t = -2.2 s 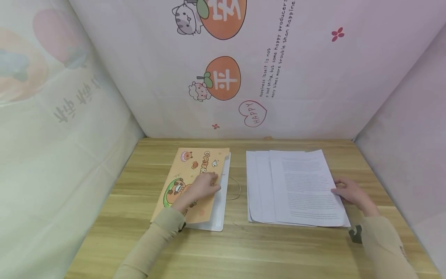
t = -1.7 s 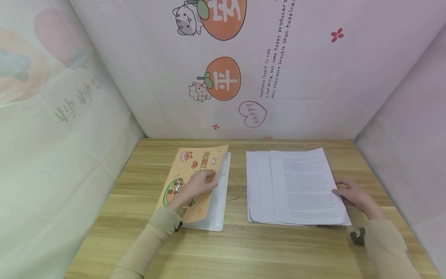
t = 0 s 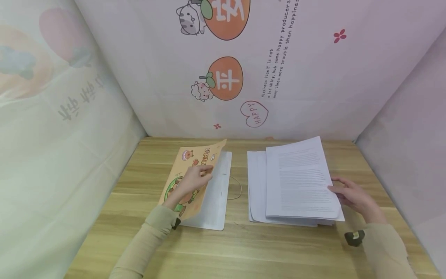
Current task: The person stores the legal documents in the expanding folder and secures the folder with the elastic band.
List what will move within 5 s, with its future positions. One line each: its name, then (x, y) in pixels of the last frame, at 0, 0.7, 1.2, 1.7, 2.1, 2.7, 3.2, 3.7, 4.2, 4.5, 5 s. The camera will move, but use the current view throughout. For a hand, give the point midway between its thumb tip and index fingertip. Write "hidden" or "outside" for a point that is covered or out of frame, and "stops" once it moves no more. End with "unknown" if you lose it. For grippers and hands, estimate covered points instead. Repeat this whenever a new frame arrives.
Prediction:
bundle of white printed documents: (300, 180) (293, 175) (285, 174) (276, 173) (268, 171) (258, 170) (252, 170) (246, 171) (240, 174) (237, 175) (232, 175)
right hand: (330, 184) (325, 182) (315, 180) (306, 179) (299, 177) (289, 176) (283, 176) (276, 175) (270, 176) (267, 176) (260, 176)

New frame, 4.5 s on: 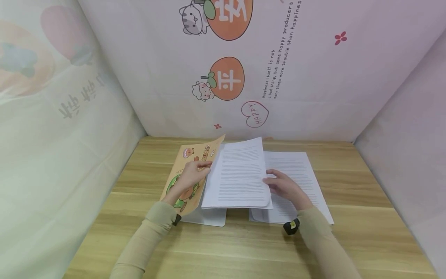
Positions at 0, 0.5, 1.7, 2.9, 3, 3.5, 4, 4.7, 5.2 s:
bundle of white printed documents: (238, 174) (232, 175) (224, 178) (219, 177) (218, 177) (216, 177) (215, 178) (213, 179) (209, 181)
right hand: (267, 176) (260, 176) (253, 178) (238, 175) (237, 175) (233, 175) (228, 175) (224, 173) (218, 174)

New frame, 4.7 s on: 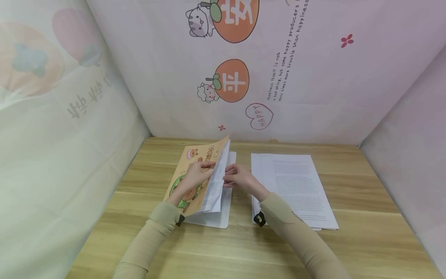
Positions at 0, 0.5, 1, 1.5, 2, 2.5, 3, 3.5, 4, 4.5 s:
right hand: (228, 174) (222, 175) (220, 175) (219, 174) (224, 174) (238, 172) (253, 172) (270, 175) (285, 179) (298, 182)

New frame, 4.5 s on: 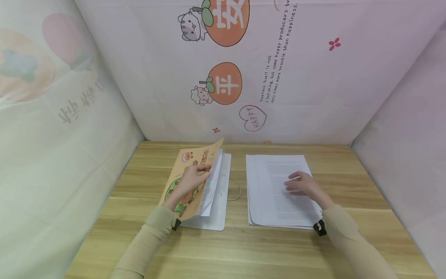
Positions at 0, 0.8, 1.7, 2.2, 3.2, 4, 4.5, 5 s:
right hand: (292, 182) (310, 185) (317, 189) (317, 192) (316, 190) (317, 192) (319, 190) (321, 187)

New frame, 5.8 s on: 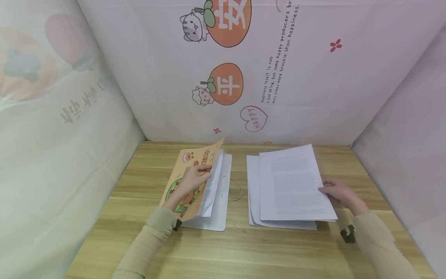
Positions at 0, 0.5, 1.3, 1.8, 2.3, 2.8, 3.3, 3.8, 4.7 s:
bundle of white printed documents: (293, 184) (292, 180) (283, 179) (277, 180) (278, 181) (272, 180) (258, 179) (250, 180) (242, 180)
right hand: (323, 188) (322, 186) (312, 186) (305, 186) (306, 187) (301, 186) (287, 184) (279, 184) (270, 183)

